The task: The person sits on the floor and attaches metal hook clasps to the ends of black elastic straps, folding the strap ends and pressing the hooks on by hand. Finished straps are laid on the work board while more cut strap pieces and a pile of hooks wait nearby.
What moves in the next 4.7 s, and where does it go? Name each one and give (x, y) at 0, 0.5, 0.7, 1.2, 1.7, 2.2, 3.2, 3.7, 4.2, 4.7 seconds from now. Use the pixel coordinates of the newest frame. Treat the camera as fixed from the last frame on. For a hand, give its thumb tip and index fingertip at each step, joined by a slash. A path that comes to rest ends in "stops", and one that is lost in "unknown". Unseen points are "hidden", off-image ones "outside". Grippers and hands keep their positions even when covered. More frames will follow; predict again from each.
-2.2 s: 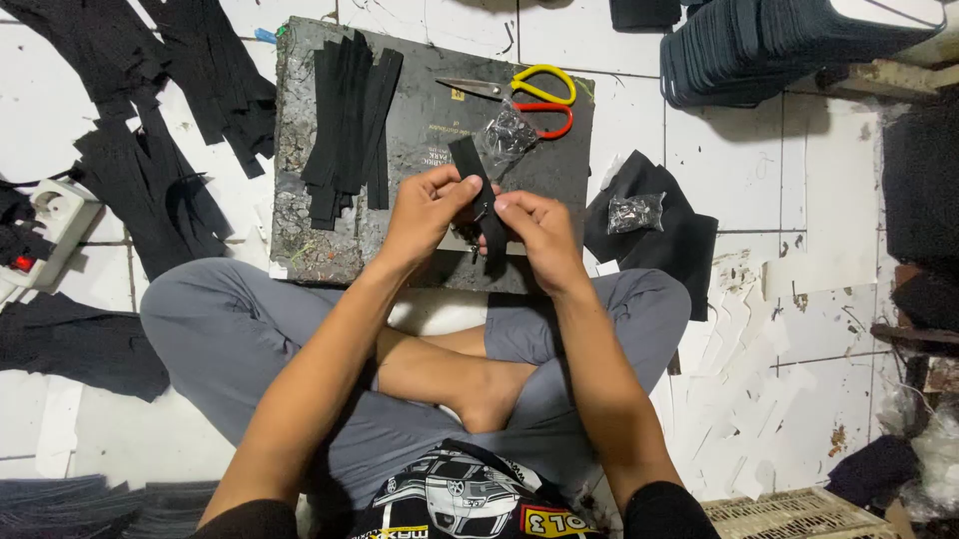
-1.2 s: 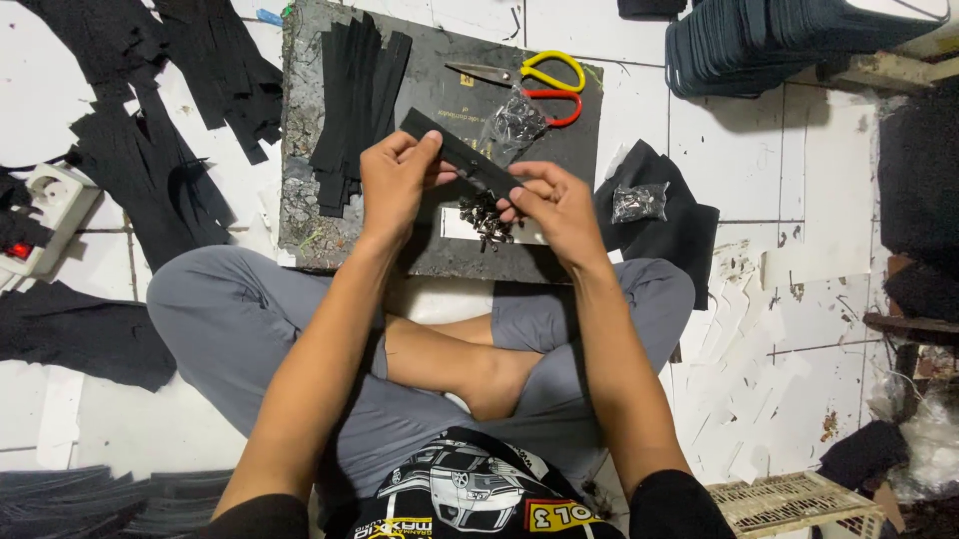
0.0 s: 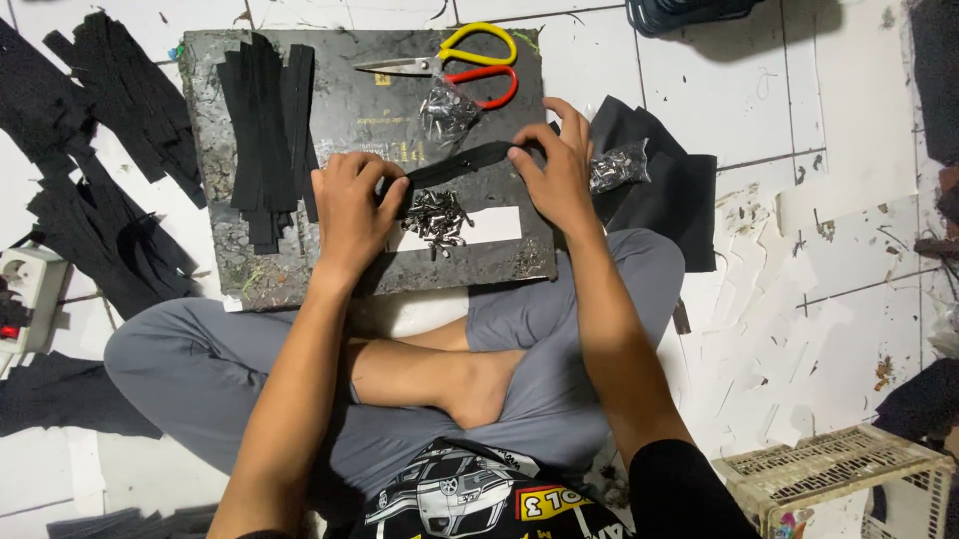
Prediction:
black strap with metal clasp: (460, 162) (511, 163) (507, 147) (499, 132) (502, 142) (508, 147) (367, 162) (329, 197) (321, 164) (314, 123)
bundle of black strap pieces: (267, 138) (267, 138) (267, 138) (267, 138) (267, 138) (249, 135) (96, 188) (215, 244) (206, 241) (191, 240)
left hand: (403, 184)/(398, 177) (448, 201)/(451, 187) (473, 206)/(469, 184) (345, 166)/(348, 147) (248, 171)/(250, 156) (291, 154)/(243, 117) (156, 190)/(118, 148) (255, 227)/(230, 202) (232, 219)/(212, 213) (232, 216)/(218, 219)
right hand: (513, 157)/(519, 149) (569, 134)/(572, 108) (551, 105)/(553, 64) (520, 95)/(545, 58) (532, 91)/(539, 82) (544, 94)/(544, 87) (360, 95)/(365, 81) (321, 128)/(317, 113) (323, 178)/(310, 130) (331, 126)/(318, 91)

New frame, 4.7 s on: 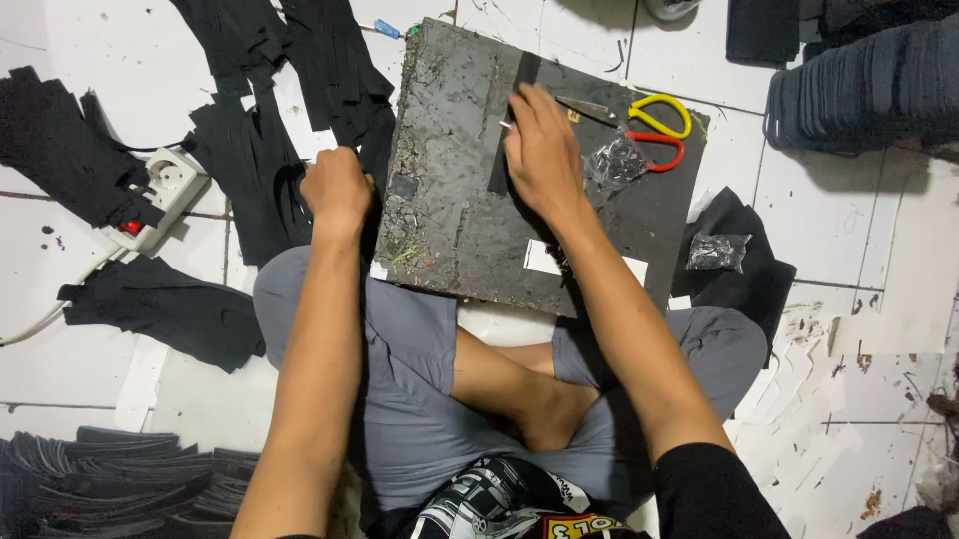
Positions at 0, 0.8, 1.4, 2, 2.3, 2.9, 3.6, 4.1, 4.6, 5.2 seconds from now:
black strap with metal clasp: (509, 124) (484, 97) (487, 96) (499, 88) (512, 99) stops
black strap: hidden hidden hidden hidden hidden hidden (552, 287) (537, 312) (549, 330) (545, 288)
left hand: (361, 177)/(346, 175) (349, 133)/(336, 132) (477, 152)/(479, 112) (476, 152)/(481, 99) (378, 144)/(372, 136) (355, 159)/(343, 161) (546, 331)/(549, 320) (540, 294)/(539, 287) (541, 312)/(543, 305) (465, 284)/(464, 283)
right hand: (517, 130)/(514, 95) (479, 92)/(490, 92) (486, 111)/(491, 106) (481, 137)/(509, 100) (486, 197)/(488, 173) (538, 312)/(531, 303) (550, 288)/(542, 292) (544, 313)/(535, 323) (561, 308)/(553, 297) (590, 305)/(589, 298)

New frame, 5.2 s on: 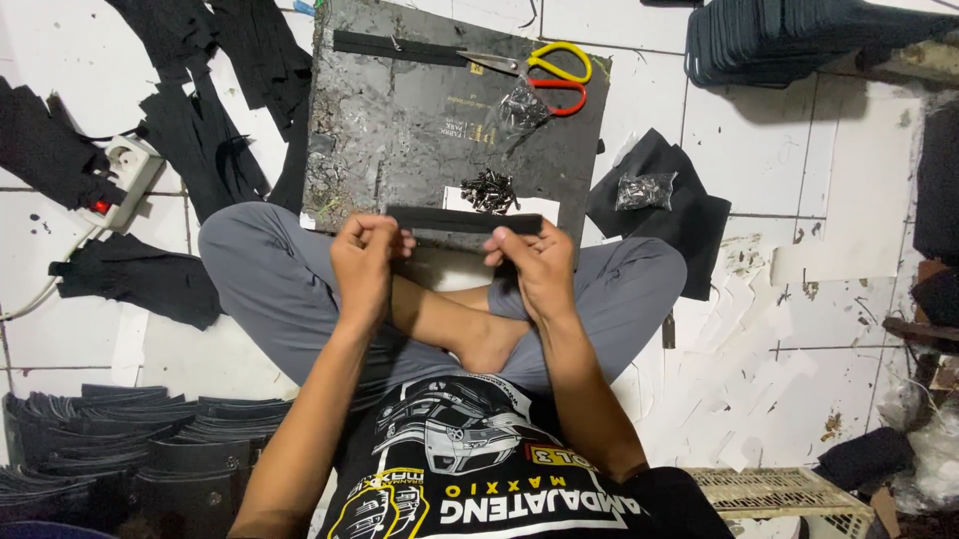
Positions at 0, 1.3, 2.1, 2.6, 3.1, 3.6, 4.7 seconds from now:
black strap: (462, 222) (471, 249) (466, 238) (439, 233) (440, 233) (436, 235) (451, 248)
small metal clasp: hidden hidden hidden hidden (503, 203) (494, 205) (484, 217)
left hand: (390, 225)/(391, 225) (470, 229)/(472, 228) (462, 221)/(461, 216) (439, 219)/(436, 214) (440, 219)/(438, 215) (435, 221)/(441, 212) (486, 234)/(485, 230)
right hand: (499, 230)/(502, 226) (482, 233)/(484, 226) (483, 213)/(482, 207) (529, 209)/(528, 197) (507, 214)/(503, 201) (506, 222)/(499, 196) (486, 223)/(486, 213)

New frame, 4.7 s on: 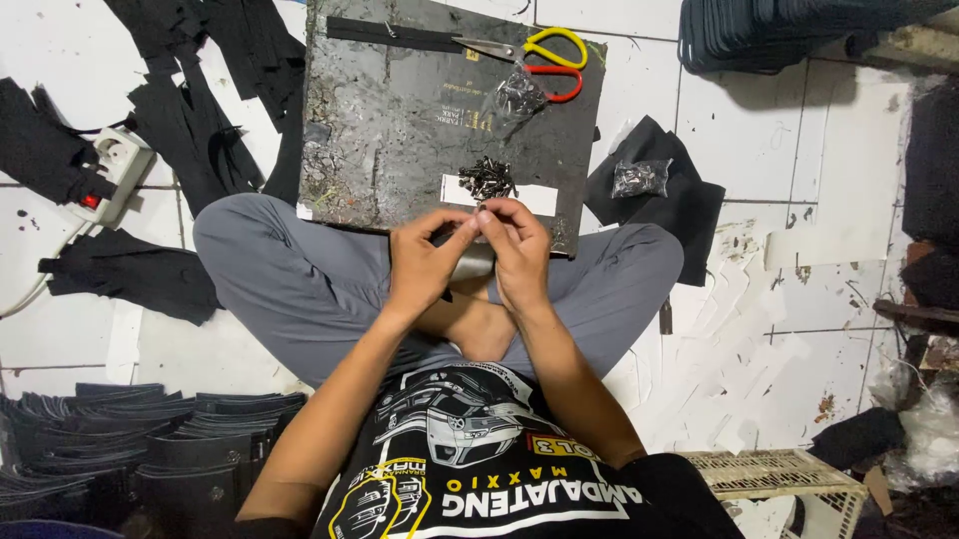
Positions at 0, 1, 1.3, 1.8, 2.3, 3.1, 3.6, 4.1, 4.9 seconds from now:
black strap: (447, 240) (440, 233) (438, 231) (440, 216) (461, 222) (460, 220) (456, 225) (466, 220) (466, 225)
left hand: (482, 225)/(482, 222) (476, 222)/(475, 214) (473, 229)/(471, 210) (447, 218)/(464, 194) (471, 234)/(469, 219) (471, 227)/(470, 226) (470, 229)/(469, 227) (471, 215)/(475, 212) (468, 217)/(470, 212)

